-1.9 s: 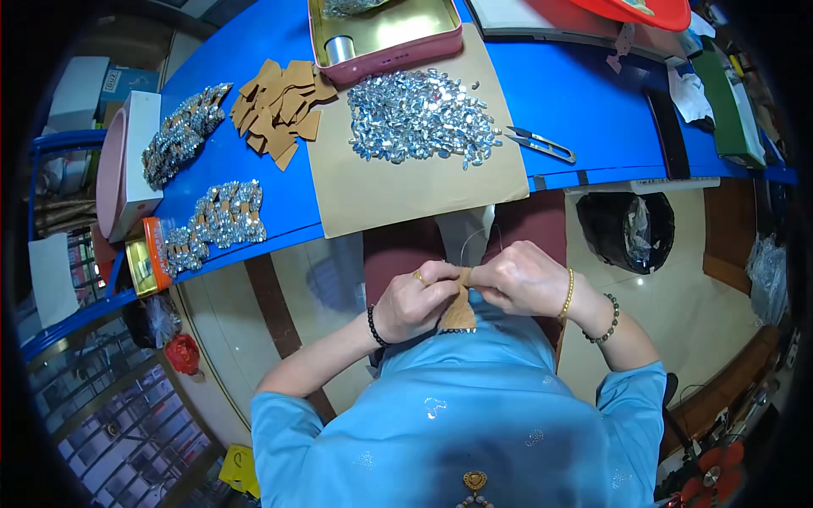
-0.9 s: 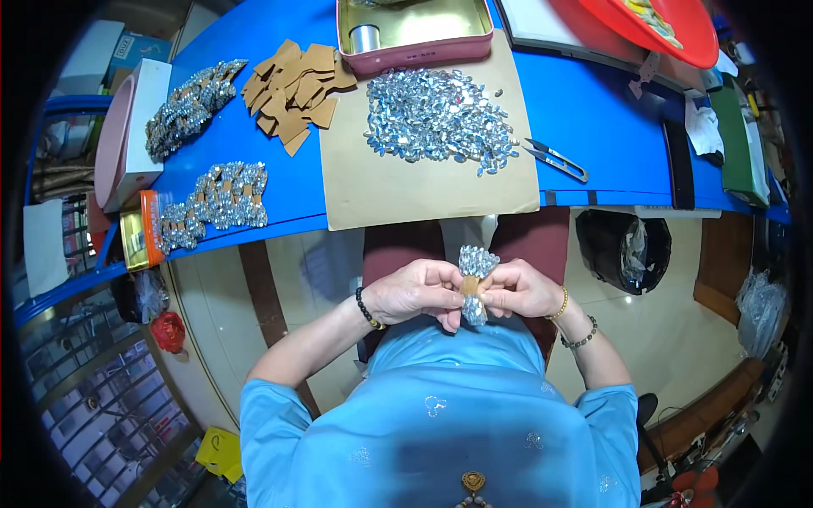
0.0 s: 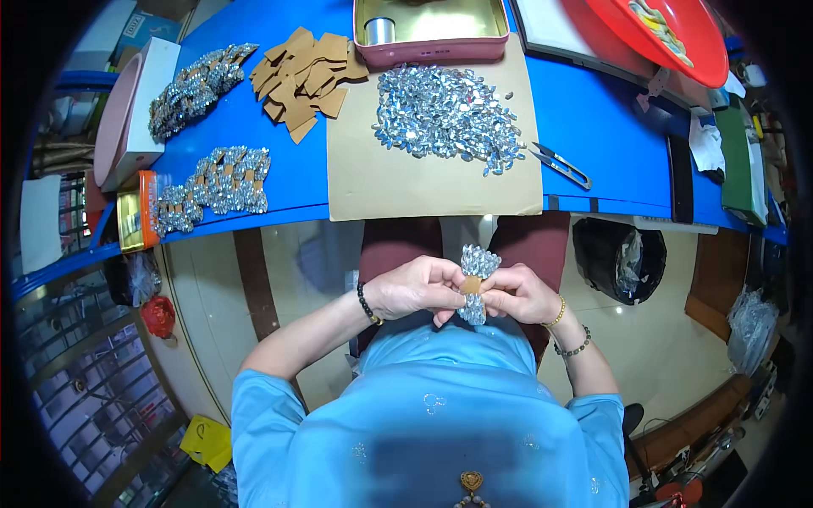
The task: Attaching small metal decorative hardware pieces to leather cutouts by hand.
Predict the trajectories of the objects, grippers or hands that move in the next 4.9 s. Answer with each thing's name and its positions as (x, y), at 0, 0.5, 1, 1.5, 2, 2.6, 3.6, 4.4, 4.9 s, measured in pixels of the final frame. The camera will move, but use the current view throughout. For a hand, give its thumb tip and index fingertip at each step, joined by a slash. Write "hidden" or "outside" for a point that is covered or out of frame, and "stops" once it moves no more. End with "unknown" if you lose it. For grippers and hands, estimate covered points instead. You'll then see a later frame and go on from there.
bow-shaped tan leather piece with silver rhinestones: (473, 284) (469, 273) (458, 248) (459, 245) (452, 238) (451, 244) (432, 238) stops
left hand: (465, 300)/(469, 296) (462, 289)/(465, 286) (460, 271)/(452, 264) (463, 267)/(455, 262) (458, 259)/(450, 256) (457, 266)/(447, 265) (438, 255)/(433, 248) (441, 259)/(432, 255) (441, 258)/(437, 255)
right hand: (482, 296)/(481, 303) (478, 289)/(472, 281) (470, 371)/(451, 365) outside (467, 406)/(447, 400) (476, 295)/(486, 290) (457, 261)/(465, 259) stops

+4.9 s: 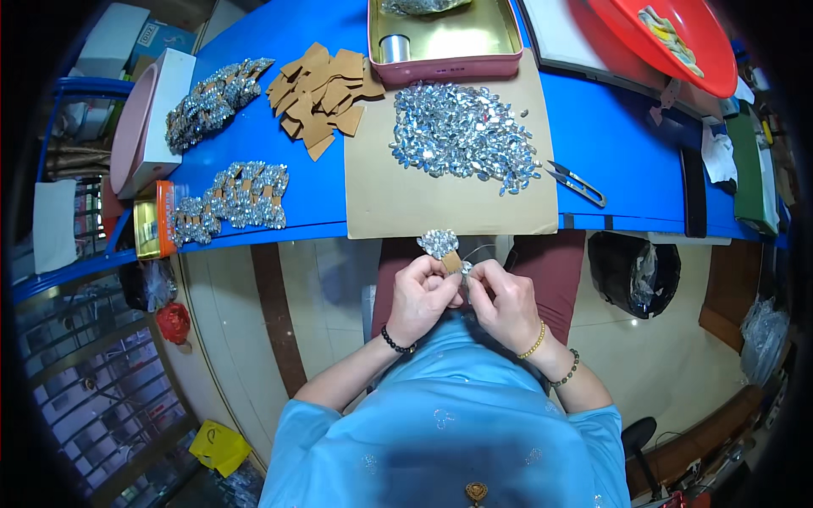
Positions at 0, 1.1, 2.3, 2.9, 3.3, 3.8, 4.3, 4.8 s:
bow-shaped tan leather piece with silver rhinestones: (447, 257) (451, 260) (475, 281) (469, 280) (478, 315) stops
sewing needle with thin thread: (467, 271) (468, 264) (512, 262) (602, 255) (489, 308) hidden hidden hidden
left hand: (457, 277)/(453, 273) (459, 279)/(452, 272) (469, 303)/(468, 291) (457, 301)/(460, 291) (461, 309)/(470, 303) stops
right hand: (473, 278)/(478, 279) (474, 275)/(479, 270) (523, 251)/(520, 256) (622, 238)/(616, 242) (501, 305)/(506, 302) (495, 318)/(492, 308) stops

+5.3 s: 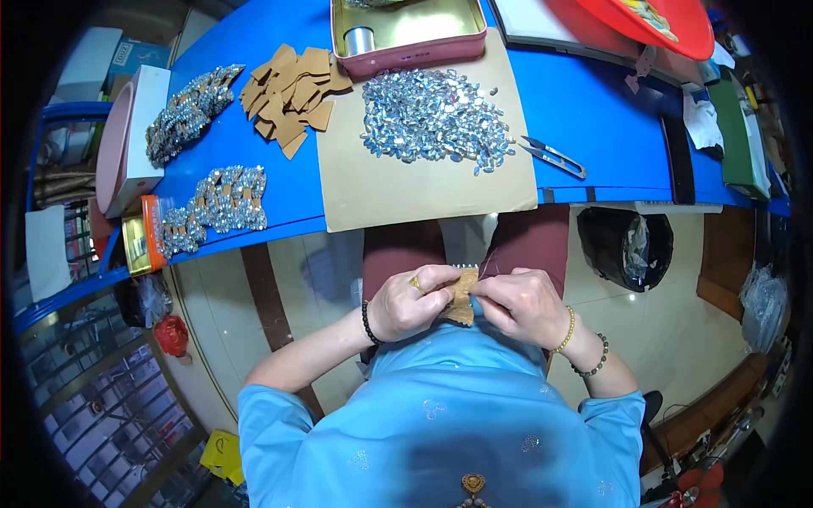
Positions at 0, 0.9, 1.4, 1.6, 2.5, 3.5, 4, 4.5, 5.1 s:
bow-shaped tan leather piece with silver rhinestones: (462, 293) (461, 303) (468, 281) (469, 277) (464, 264) (432, 244) (435, 247) (473, 267) (442, 280)
sewing needle with thin thread: (475, 287) hidden hidden hidden hidden (445, 263) (448, 269) (472, 260) (498, 250)
left hand: (444, 292)/(451, 289) (450, 295)/(457, 286) (453, 286)/(463, 290) (453, 287)/(464, 290) (462, 277)/(460, 281) (433, 264)/(427, 258) (437, 267)/(432, 263) (446, 287)/(447, 276) (436, 296)/(433, 292)
right hand: (485, 301)/(481, 293) (486, 297)/(482, 290) (477, 296)/(473, 293) (479, 294)/(477, 289) (470, 292)/(469, 289) (454, 269)/(455, 264) (456, 270)/(457, 269) (466, 275)/(463, 274) (533, 209)/(526, 220)

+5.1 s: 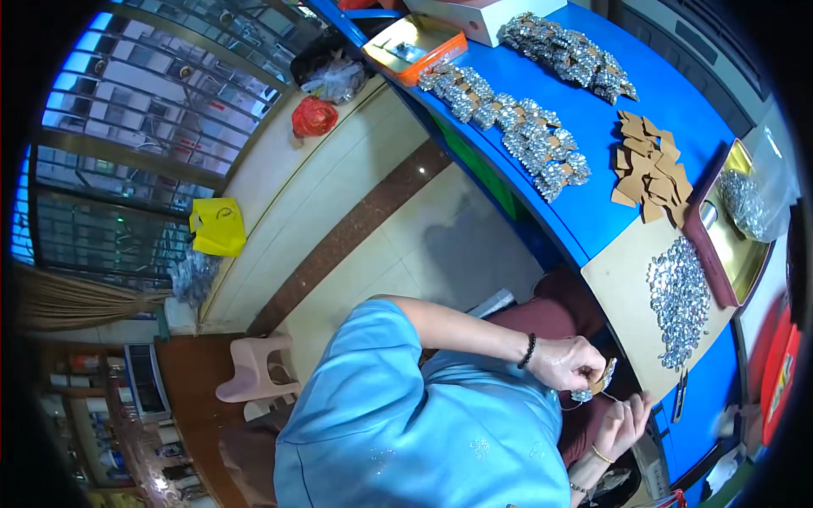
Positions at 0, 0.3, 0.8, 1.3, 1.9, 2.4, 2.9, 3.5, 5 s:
bow-shaped tan leather piece with silver rhinestones: (597, 381) (610, 389) (589, 386) (589, 381) (569, 409) (590, 396) (597, 386) (592, 400) (591, 376)
sewing needle with thin thread: (615, 399) (634, 440) hidden hidden hidden hidden hidden hidden hidden
left hand: (581, 383)/(584, 379) (579, 387)/(585, 384) (575, 374)/(587, 374) (570, 377)/(583, 378) (576, 387)/(587, 383) (589, 378)/(587, 384) (597, 376)/(592, 378) (589, 384)/(586, 383) (579, 372)/(578, 369)
right hand: (652, 405)/(646, 406) (662, 439)/(663, 432) (596, 397)/(600, 392) (583, 402)/(589, 396) (588, 403)/(589, 393) (578, 403)/(580, 393) (619, 405)/(629, 399) (601, 402)/(606, 405) (586, 393)/(590, 391)

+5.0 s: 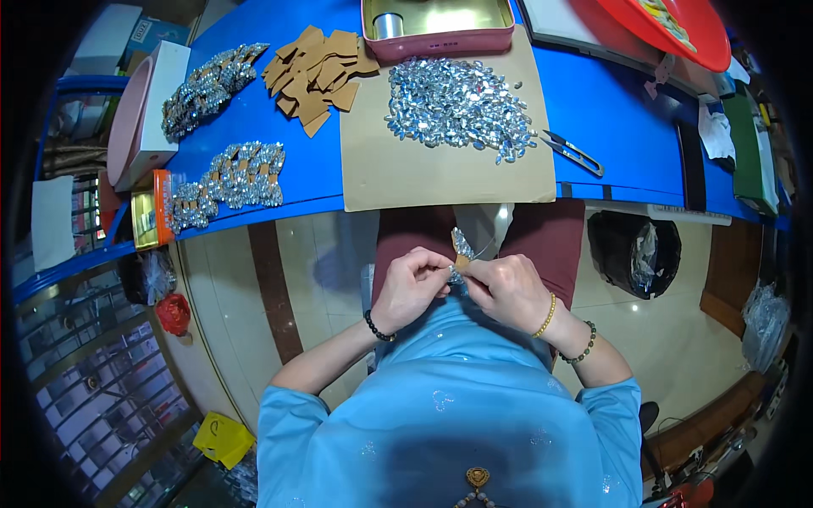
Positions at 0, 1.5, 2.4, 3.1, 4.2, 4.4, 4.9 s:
bow-shaped tan leather piece with silver rhinestones: (461, 262) (473, 293) (460, 275) (450, 272) (453, 253) (440, 238) (442, 214)
sewing needle with thin thread: hidden hidden (457, 287) (591, 237) (616, 250) hidden hidden
left hand: (449, 270)/(450, 267) (446, 284)/(453, 279) (443, 270)/(441, 262) (438, 263)/(435, 255) (430, 277)/(434, 273) (430, 266)/(429, 259) (434, 255)/(432, 246)
right hand: (470, 279)/(471, 274) (459, 276)/(462, 280) (462, 246)/(462, 257) (609, 203)/(605, 206) (654, 221)/(650, 224) (589, 231)/(585, 238) (445, 232)/(443, 229)

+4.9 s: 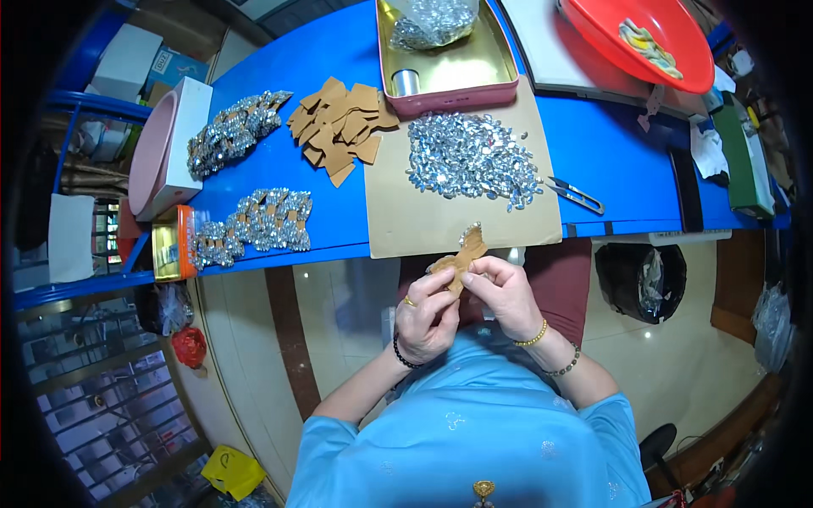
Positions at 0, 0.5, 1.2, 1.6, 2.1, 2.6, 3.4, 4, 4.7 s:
bow-shaped tan leather piece with silver rhinestones: (460, 260) (460, 261) (467, 262) (465, 261) (467, 271) (469, 272) (477, 272) (459, 253) (463, 262)
sewing needle with thin thread: hidden hidden (483, 280) (481, 282) hidden hidden hidden (554, 248) hidden
left hand: (454, 297)/(452, 289) (438, 272)/(436, 251) (463, 275)/(467, 247) (463, 275)/(464, 248) (463, 276)/(466, 255) (468, 279)/(470, 259) (475, 284)/(479, 265) (455, 273)/(462, 257) (471, 276)/(470, 254)
right hand: (463, 276)/(460, 274) (468, 274)/(468, 276) (491, 285)/(490, 284) (491, 287)/(487, 283) (485, 290)/(480, 284) (486, 288)/(486, 284) (493, 268)/(493, 265) (567, 251)/(568, 259) (483, 255)/(480, 261)

